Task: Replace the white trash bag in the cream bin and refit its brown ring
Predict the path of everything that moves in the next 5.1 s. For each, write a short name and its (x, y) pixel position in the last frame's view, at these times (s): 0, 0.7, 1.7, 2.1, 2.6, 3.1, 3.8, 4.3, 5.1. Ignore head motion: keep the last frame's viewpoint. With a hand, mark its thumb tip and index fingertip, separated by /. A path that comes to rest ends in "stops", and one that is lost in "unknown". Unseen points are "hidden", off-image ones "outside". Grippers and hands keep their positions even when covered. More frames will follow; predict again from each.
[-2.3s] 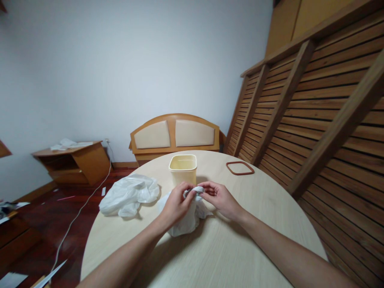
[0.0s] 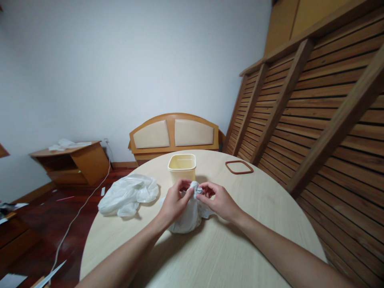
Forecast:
filled, knotted white trash bag: (189, 214) (192, 216) (201, 207) (210, 209) (237, 194) (258, 189) (264, 189) stops
empty white trash bag: (128, 195) (128, 195) (128, 195) (128, 195) (128, 195) (128, 195) (128, 195) (128, 195) (117, 196)
left hand: (194, 187)/(193, 185) (197, 197)/(198, 194) (194, 196)/(193, 191) (196, 207)/(201, 200) (194, 215)/(199, 207) (197, 224)/(198, 203) (198, 223)/(198, 203) (197, 218)/(198, 201) (153, 179)/(150, 174)
right hand: (196, 196)/(196, 190) (202, 193)/(201, 193) (212, 191)/(204, 181) (199, 204)/(197, 190) (220, 184)/(219, 178) (235, 187)/(234, 182) (209, 190)/(209, 179) (200, 187)/(198, 184) (203, 194)/(199, 189)

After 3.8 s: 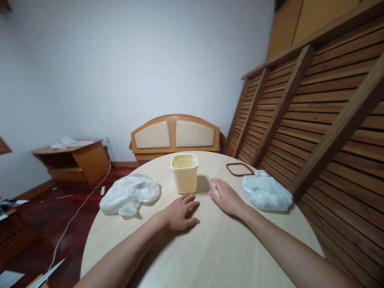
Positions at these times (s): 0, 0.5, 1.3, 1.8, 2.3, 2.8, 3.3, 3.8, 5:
empty white trash bag: (130, 194) (130, 194) (120, 194) (135, 190) (160, 185) (172, 185) (181, 203) (184, 204) (189, 205)
cream plastic bin: (185, 174) (185, 174) (185, 174) (185, 174) (191, 169) (192, 164) (190, 156) stops
left hand: (199, 224)/(199, 203) (198, 218)/(199, 202) (156, 179)/(152, 174) (164, 188)/(162, 185) (184, 192)/(184, 191) (190, 204)/(195, 199) (185, 201)/(189, 193) (179, 198)/(185, 197) (184, 195)/(186, 185)
right hand: (211, 191)/(210, 180) (202, 188)/(199, 185) (204, 195)/(201, 190) (204, 194)/(201, 190) (198, 198)/(192, 193) (197, 196)/(191, 185) (194, 207)/(188, 195) (199, 207)/(193, 202) (209, 182)/(207, 183)

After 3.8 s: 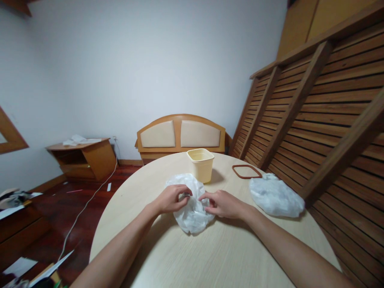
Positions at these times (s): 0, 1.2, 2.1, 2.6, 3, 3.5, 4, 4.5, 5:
empty white trash bag: (192, 205) (198, 207) (204, 212) (205, 198) (202, 203) (211, 204) (207, 199) (208, 203) (207, 206)
left hand: (186, 199)/(192, 198) (192, 196)/(193, 186) (181, 185)/(181, 183) (184, 181)/(182, 178) (187, 186)/(189, 182) (205, 208)/(204, 184) (188, 195)/(199, 195) (203, 220)/(211, 214) (189, 189)/(187, 182)
right hand: (206, 209)/(200, 203) (217, 184)/(215, 184) (217, 182)/(215, 184) (223, 172)/(221, 165) (207, 203)/(202, 194) (218, 182)/(212, 183) (219, 188)/(220, 194) (221, 205)/(213, 200) (216, 195)/(215, 190)

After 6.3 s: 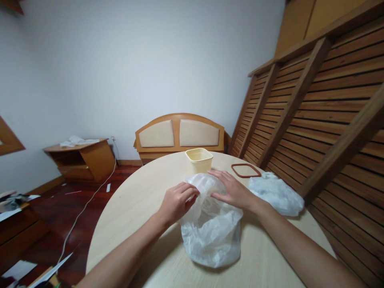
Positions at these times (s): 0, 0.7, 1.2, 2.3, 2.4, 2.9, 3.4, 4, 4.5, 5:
empty white trash bag: (211, 221) (225, 226) (212, 222) (208, 227) (208, 228) (202, 225) (202, 232) (200, 204) (197, 166) (200, 173)
cream plastic bin: (199, 162) (199, 162) (199, 162) (199, 162) (199, 162) (199, 162) (199, 162) (199, 162) (199, 162) (197, 150)
left hand: (195, 194)/(199, 195) (192, 201)/(192, 189) (176, 191)/(181, 189) (185, 207)/(193, 209) (187, 204)/(195, 209) (189, 209)/(185, 192) unknown
right hand: (211, 195)/(207, 173) (224, 184)/(219, 184) (212, 192)/(216, 194) (219, 206)/(207, 187) (218, 206)/(205, 191) (210, 213)/(204, 186) (213, 222)/(197, 192) (209, 182)/(204, 177) (208, 153)/(203, 146) (209, 165)/(203, 160)

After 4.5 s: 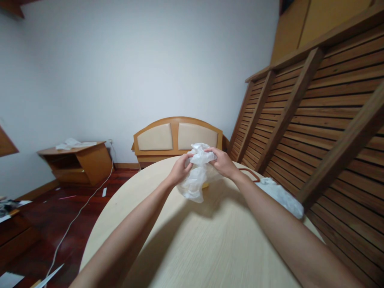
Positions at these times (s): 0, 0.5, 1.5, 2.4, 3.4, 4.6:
empty white trash bag: (196, 173) (200, 180) (214, 214) (211, 218) (209, 228) (206, 236)
cream plastic bin: (203, 180) (197, 163) (204, 177) (201, 192) (202, 198) (211, 198)
left hand: (193, 163)/(196, 157) (199, 172)/(201, 169) (198, 204)/(203, 203) (187, 180)/(188, 170) (190, 185)/(187, 185) (191, 190)/(190, 192)
right hand: (207, 160)/(203, 152) (209, 171)/(202, 166) (223, 182)/(213, 177) (216, 180)/(209, 182) (217, 192)/(207, 187) (209, 168)/(207, 167)

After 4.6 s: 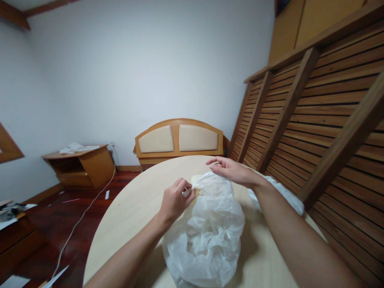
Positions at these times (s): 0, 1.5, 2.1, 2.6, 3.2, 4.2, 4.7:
empty white trash bag: (205, 232) (194, 219) (194, 224) (193, 213) (203, 210) (200, 218) (201, 218)
cream plastic bin: (209, 196) (193, 195) stops
left hand: (191, 189)/(190, 191) (180, 175)/(177, 179) (178, 177)/(175, 182) (172, 177)/(172, 180) (172, 179)/(172, 185) (185, 187)/(186, 189) (179, 183)/(182, 174)
right hand: (207, 167)/(206, 166) (203, 181)/(196, 168) (201, 169)/(198, 163) (199, 179)/(198, 177) (209, 173)/(206, 173) (208, 190)/(201, 176) (212, 185)/(201, 178)

